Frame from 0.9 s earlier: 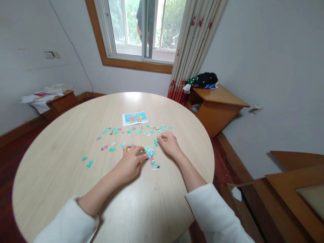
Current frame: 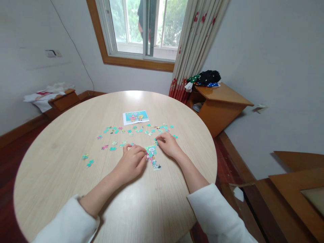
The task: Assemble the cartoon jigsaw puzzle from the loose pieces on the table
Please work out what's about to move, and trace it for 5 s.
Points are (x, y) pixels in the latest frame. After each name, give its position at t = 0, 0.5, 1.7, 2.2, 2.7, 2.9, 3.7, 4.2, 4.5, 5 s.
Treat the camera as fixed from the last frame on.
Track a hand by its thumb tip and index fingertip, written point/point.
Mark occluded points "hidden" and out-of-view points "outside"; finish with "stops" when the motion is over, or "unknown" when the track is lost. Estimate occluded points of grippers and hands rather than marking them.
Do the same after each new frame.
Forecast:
pink jigsaw piece: (105, 146) (105, 146) (105, 146) (105, 147) (105, 147) (108, 139) (140, 154) (142, 156) (146, 163) (148, 159)
left hand: (146, 155)/(147, 162) (143, 155)/(143, 161) (102, 138)/(100, 142) (110, 147)/(103, 149) (109, 147)/(101, 149) (113, 141)/(105, 142) (143, 157)/(141, 153) (145, 160)/(143, 156) (148, 166)/(147, 164) (150, 164)/(148, 161)
right hand: (158, 140)/(155, 140) (159, 138)/(154, 139) (164, 136)/(158, 133) (164, 134)/(158, 133) (164, 134)/(158, 133) (163, 135)/(158, 134) (159, 136)/(154, 136) (158, 137)/(153, 137) (158, 138)/(153, 138) (148, 151)/(149, 155)

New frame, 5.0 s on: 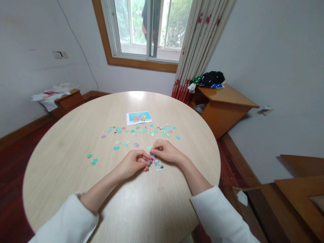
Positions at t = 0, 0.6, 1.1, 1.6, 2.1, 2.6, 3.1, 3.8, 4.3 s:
left hand: (153, 164)/(151, 161) (146, 155)/(145, 157) (150, 162)/(148, 164) (148, 164)/(148, 168) (149, 164)/(152, 166) (152, 165)/(154, 166) (151, 166)/(150, 169) (147, 162)/(153, 163) (144, 166)/(154, 165)
right hand: (151, 151)/(152, 155) (152, 152)/(153, 156) (151, 158)/(153, 160) (151, 158)/(152, 160) (152, 159)/(152, 159) (151, 157)/(152, 158) (153, 159)/(152, 158) (157, 145)/(158, 146) (163, 140)/(162, 140)

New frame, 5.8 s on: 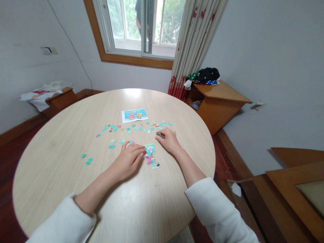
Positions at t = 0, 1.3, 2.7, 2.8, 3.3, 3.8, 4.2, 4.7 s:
left hand: (142, 154)/(148, 153) (126, 139)/(126, 140) (130, 139)/(131, 143) (129, 138)/(131, 143) (134, 140)/(135, 143) (132, 141)/(133, 142) (132, 143)/(133, 145) (119, 132)/(120, 133)

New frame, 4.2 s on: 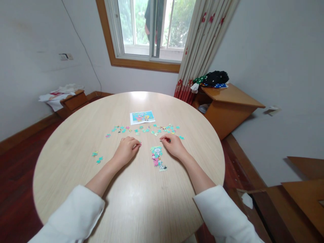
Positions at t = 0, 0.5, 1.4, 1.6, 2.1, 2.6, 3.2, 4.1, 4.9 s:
yellow and dark patterned jigsaw piece: (130, 131) (130, 131) (130, 131) (130, 131) (132, 131) (137, 128) (153, 146) (155, 166) (157, 169)
left hand: (139, 145)/(140, 147) (127, 133)/(128, 134) (130, 132)/(129, 130) (130, 131)/(130, 132) (131, 132)/(130, 132) (138, 130)/(136, 127) (152, 147)/(148, 147) (155, 163)/(152, 161) (157, 166)/(151, 166)
right hand: (163, 140)/(159, 141) (163, 140)/(159, 141) (163, 140)/(159, 141) (163, 140)/(159, 141) (163, 140)/(159, 141) (163, 140)/(159, 141) (154, 144)/(153, 147) (155, 160)/(156, 163) (157, 166)/(156, 164)

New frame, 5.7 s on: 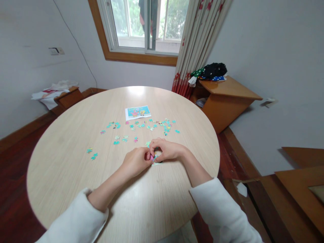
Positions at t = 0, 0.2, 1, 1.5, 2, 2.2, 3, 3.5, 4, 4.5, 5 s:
pink jigsaw piece: (152, 157) (152, 157) (152, 158) (147, 160) stops
yellow and dark patterned jigsaw piece: (153, 163) (153, 163) hidden hidden (145, 166) stops
partly assembled cartoon puzzle: (155, 155) (155, 155) (155, 154) (151, 155) (148, 156) stops
left hand: (150, 160)/(148, 162) (150, 160)/(147, 162) (159, 163)/(156, 145) (152, 165)/(153, 150) (135, 153)/(147, 154) (135, 153)/(147, 153) (137, 157)/(146, 159) (138, 156)/(147, 158) (137, 158)/(150, 157) (138, 158)/(150, 158) (136, 155)/(147, 154)
right hand: (155, 161)/(153, 159) (154, 162)/(154, 159) (161, 136)/(159, 137) (160, 138)/(158, 138) (160, 139)/(158, 139) (160, 139)/(157, 139) (160, 139)/(157, 140) (160, 139)/(157, 140) (160, 139)/(157, 140) (160, 137)/(157, 138) (159, 125)/(158, 124)

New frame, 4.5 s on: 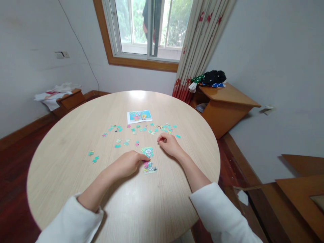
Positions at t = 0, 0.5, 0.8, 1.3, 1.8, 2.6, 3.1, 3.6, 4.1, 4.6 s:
left hand: (139, 162)/(151, 162) (137, 159)/(148, 158) (136, 159)/(147, 158) (135, 159)/(146, 158) (135, 159)/(145, 160) (136, 157)/(145, 159) (135, 157)/(144, 158) (134, 156)/(144, 157) (131, 148)/(138, 150) (106, 131)/(109, 130)
right hand: (162, 142)/(158, 142) (160, 129)/(159, 128) (161, 129)/(160, 129) (164, 129)/(162, 128) (162, 129)/(162, 129) (164, 127)/(162, 129) (160, 131)/(161, 130) stops

